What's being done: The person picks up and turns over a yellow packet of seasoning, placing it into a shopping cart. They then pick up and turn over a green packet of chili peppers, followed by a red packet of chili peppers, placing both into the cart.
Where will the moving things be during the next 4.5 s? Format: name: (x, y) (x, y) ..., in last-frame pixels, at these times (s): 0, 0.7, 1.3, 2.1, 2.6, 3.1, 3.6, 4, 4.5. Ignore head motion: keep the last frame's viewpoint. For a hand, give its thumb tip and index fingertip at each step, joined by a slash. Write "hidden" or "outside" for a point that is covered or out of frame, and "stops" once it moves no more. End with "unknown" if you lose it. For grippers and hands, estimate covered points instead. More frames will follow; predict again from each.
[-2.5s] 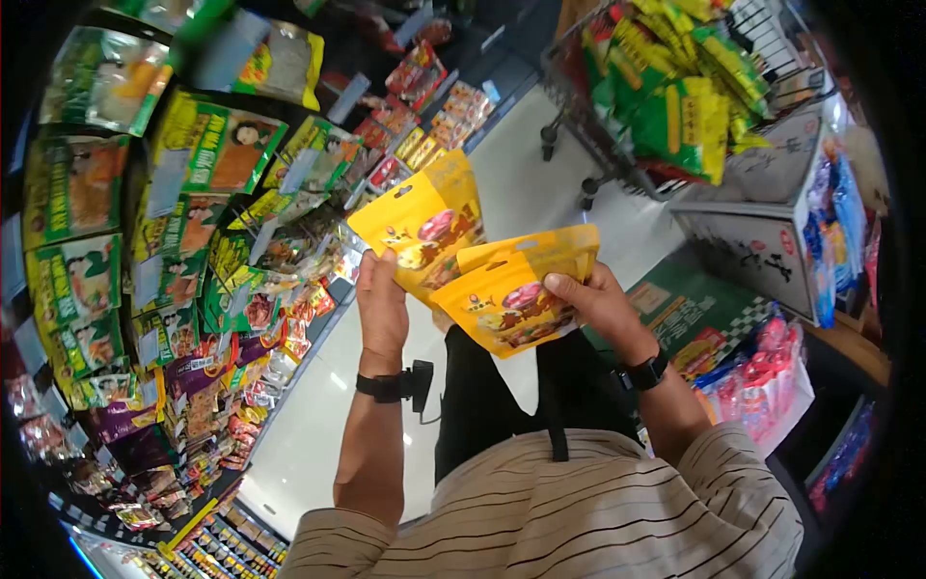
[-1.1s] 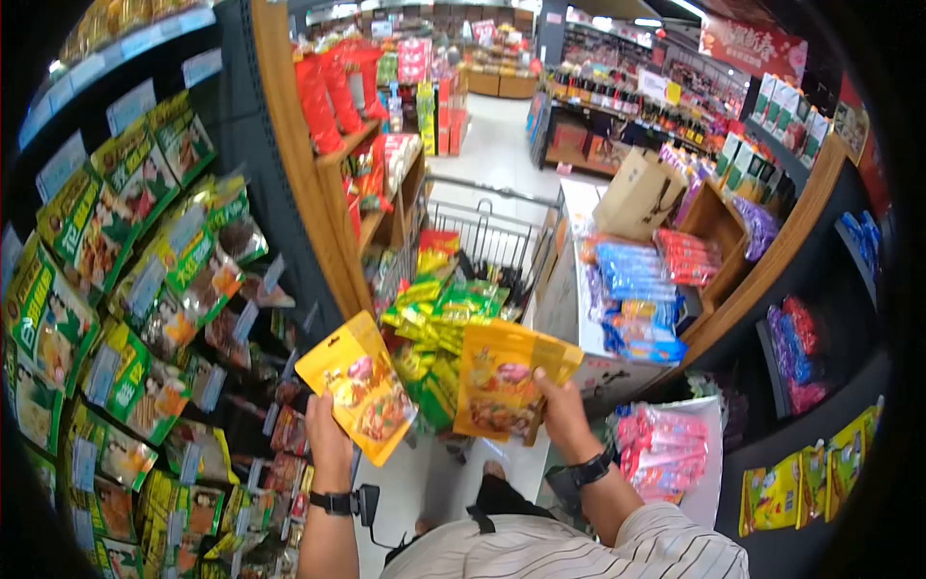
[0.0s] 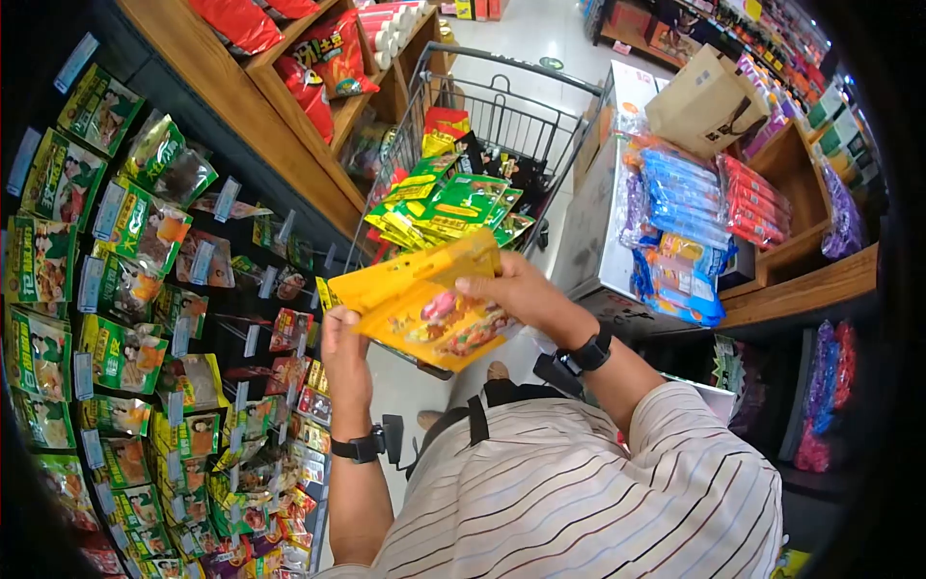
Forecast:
bunch of yellow seasoning packets: (440, 308) (478, 114) (439, 175) (453, 179) stops
left hand: (347, 314)/(356, 312) (302, 408)/(310, 405) (316, 415)/(327, 416) (368, 360)/(375, 363) (336, 353)/(334, 353) (351, 311)/(351, 306) (344, 320)/(341, 314) (360, 325)/(355, 309) (361, 319)/(353, 311)
right hand: (461, 285)/(451, 273) (482, 90)/(478, 87) (457, 186)/(454, 178) (454, 307)/(447, 298) (464, 310)/(459, 304) (455, 318)/(453, 313) (449, 322)/(448, 318) stops

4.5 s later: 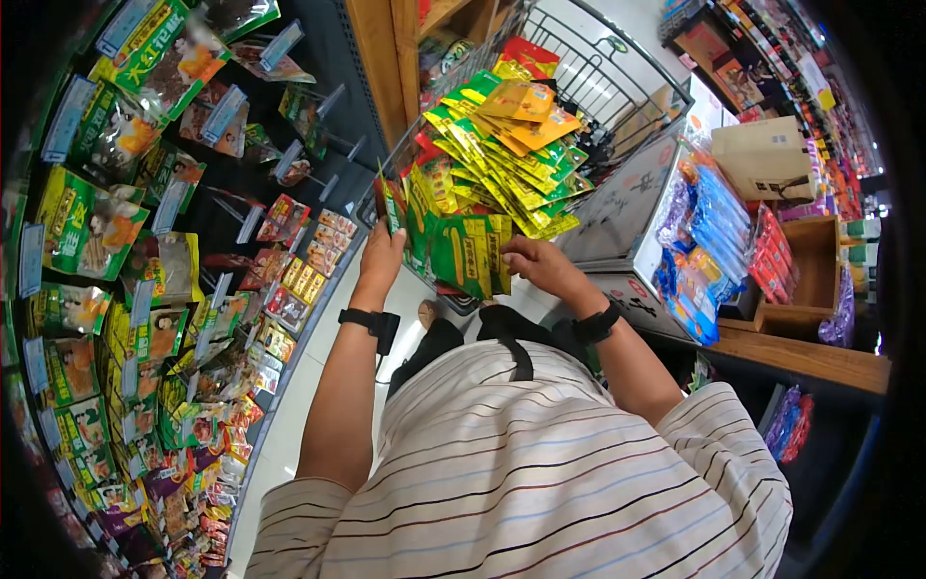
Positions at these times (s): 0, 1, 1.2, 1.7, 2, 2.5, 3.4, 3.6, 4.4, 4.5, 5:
green packet of dried red chilies: (389, 204) (471, 223) (493, 211) (496, 209) (426, 238) (311, 322) (297, 361) (300, 363) (311, 366) (316, 362) (346, 344)
left hand: (400, 228)/(389, 216) (396, 229)/(401, 212) (451, 252)/(446, 236) (470, 266)/(459, 243) (401, 297)/(401, 274) (293, 367)/(310, 359) (280, 377)/(290, 368) (282, 379)/(293, 368) (285, 383)/(293, 368) (287, 379)/(296, 365) (309, 357)/(317, 343)
right hand: (508, 259)/(503, 255) (513, 197)/(486, 198) (530, 187)/(504, 184) (539, 183)/(508, 186) (482, 204)/(452, 207) (352, 280)/(337, 284) (322, 328)/(314, 334) (330, 331)/(319, 336) (340, 322)/(335, 327) (348, 315)/(343, 321) (381, 295)/(371, 300)

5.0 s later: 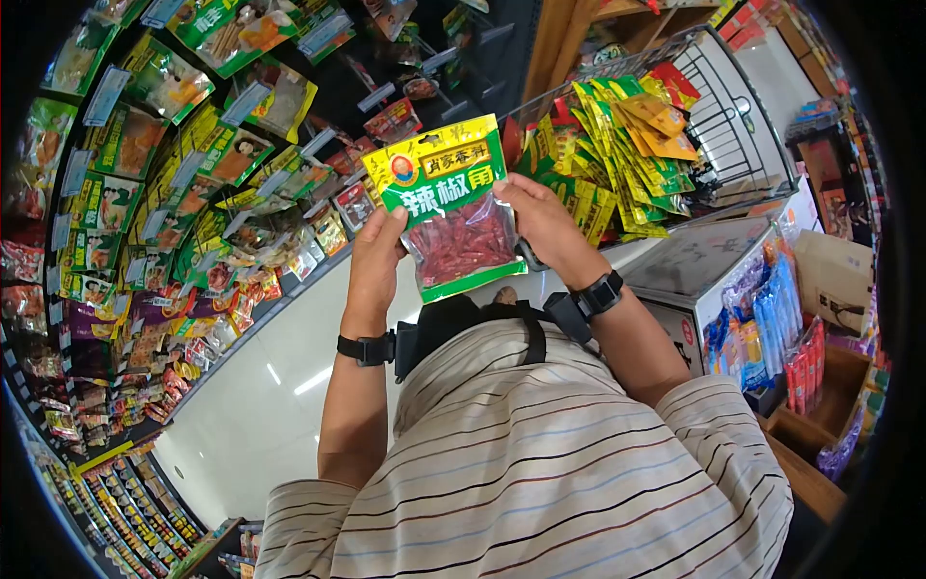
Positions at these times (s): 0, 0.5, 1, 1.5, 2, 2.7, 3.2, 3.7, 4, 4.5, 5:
green packet of dried red chilies: (447, 208) (392, 209) (321, 190) (277, 183) (302, 184) (272, 190) (308, 202) (346, 244) (336, 237) (326, 218) (327, 216)
left hand: (401, 208)/(413, 201) (345, 209)/(361, 202) (277, 220)/(279, 207) (256, 208)/(280, 189) (263, 203)/(287, 183) (236, 208)/(263, 190) (288, 212)/(309, 199) (318, 240)/(328, 242) (316, 237)/(324, 241) (309, 223)/(316, 227) (306, 219)/(311, 222)
right hand: (500, 184)/(485, 187) (439, 179)/(428, 185) (355, 179)/(354, 187) (287, 239)/(282, 223) (362, 168)/(368, 153) (348, 184)/(357, 169) (302, 229)/(316, 194) (348, 231)/(347, 235) (341, 215)/(344, 218) (339, 204)/(345, 202) (335, 198)/(339, 198)

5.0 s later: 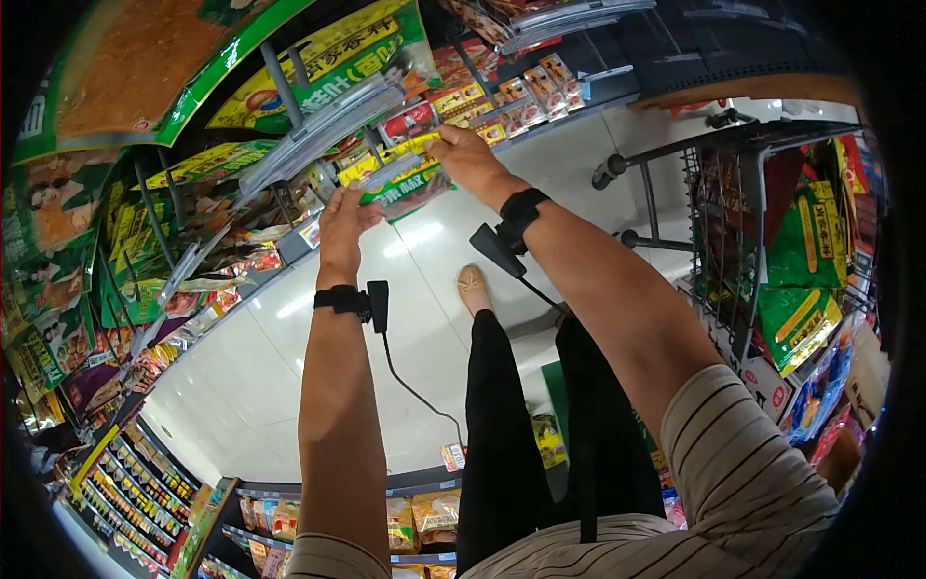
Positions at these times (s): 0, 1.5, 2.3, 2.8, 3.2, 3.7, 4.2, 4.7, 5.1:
green packet of dried red chilies: (401, 179) (375, 144) hidden hidden hidden hidden hidden hidden hidden
green packet of dried red chilies: hidden hidden (807, 233) (807, 233) (815, 242) hidden hidden (857, 420) hidden
left hand: (354, 183)/(363, 187) (336, 153)/(336, 147) (563, 384)/(544, 375) (673, 461)/(644, 434) (713, 490)/(689, 462) unknown
right hand: (424, 144)/(426, 142) (433, 145)/(429, 147) (709, 361)/(702, 363) (868, 308)/(864, 301) (853, 280)/(841, 272) unknown

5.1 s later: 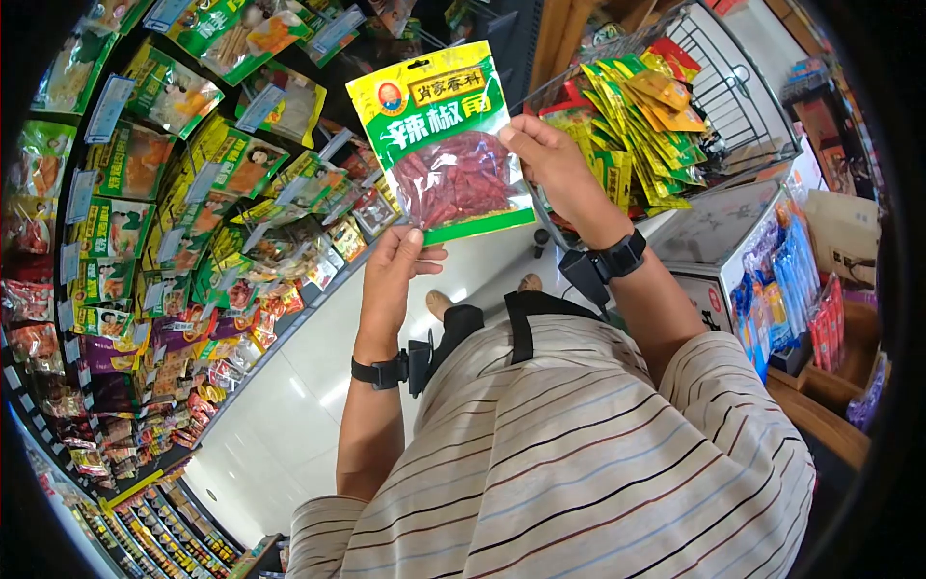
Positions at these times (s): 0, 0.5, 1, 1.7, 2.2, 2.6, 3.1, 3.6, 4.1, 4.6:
green packet of dried red chilies: (443, 145) (481, 130) (500, 158) (487, 171) (472, 184) (485, 174) (479, 183) (425, 246) (415, 258) (374, 238)
left hand: (415, 230)/(425, 234) (450, 267)/(448, 232) (394, 221)/(409, 206) (377, 238)/(397, 224) (378, 248)/(401, 234) (380, 250)/(403, 235) (378, 265)/(401, 247) (373, 272)/(385, 253) (375, 252)/(384, 253) (344, 235)/(349, 237)
right hand: (506, 134)/(497, 142) (507, 125)/(496, 126) (488, 163)/(435, 201) (475, 177)/(421, 222) (454, 201)/(434, 213) (467, 183)/(426, 216) (474, 188)/(421, 227) (454, 215)/(451, 224) (424, 231)/(426, 237) (384, 218)/(385, 221)

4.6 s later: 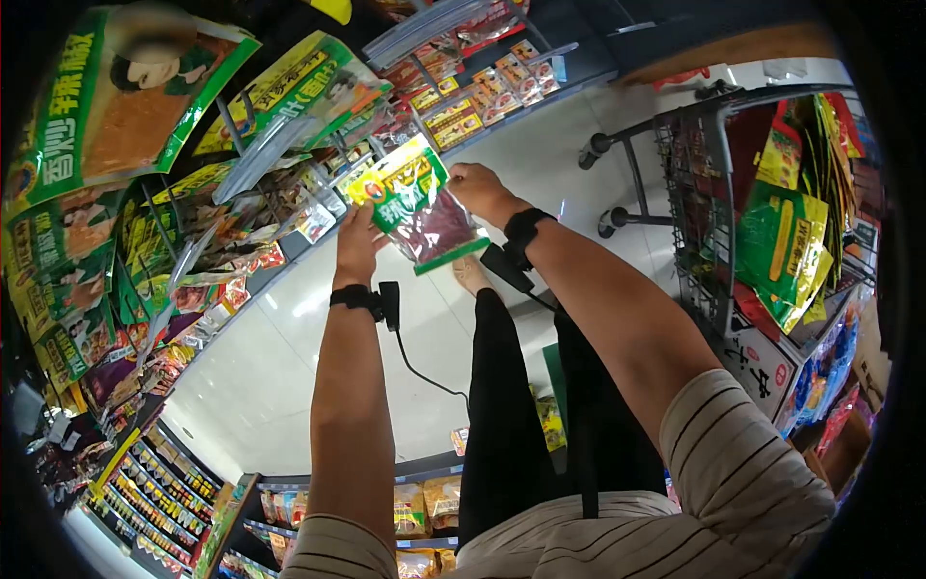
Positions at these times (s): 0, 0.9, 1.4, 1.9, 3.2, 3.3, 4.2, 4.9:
green packet of dried red chilies: (415, 203) (375, 161) (359, 138) hidden hidden hidden hidden hidden
green packet of dried red chilies: (778, 236) (778, 236) (778, 236) (778, 236) (870, 257) (866, 299) (817, 348) (814, 325)
left hand: (367, 201)/(373, 200) (330, 176)/(336, 175) (331, 179)/(331, 175) (457, 344)/(456, 340) unknown
right hand: (448, 183)/(448, 184) (409, 138)/(408, 143) (428, 172)/(430, 179) (595, 319)/(588, 320) unknown

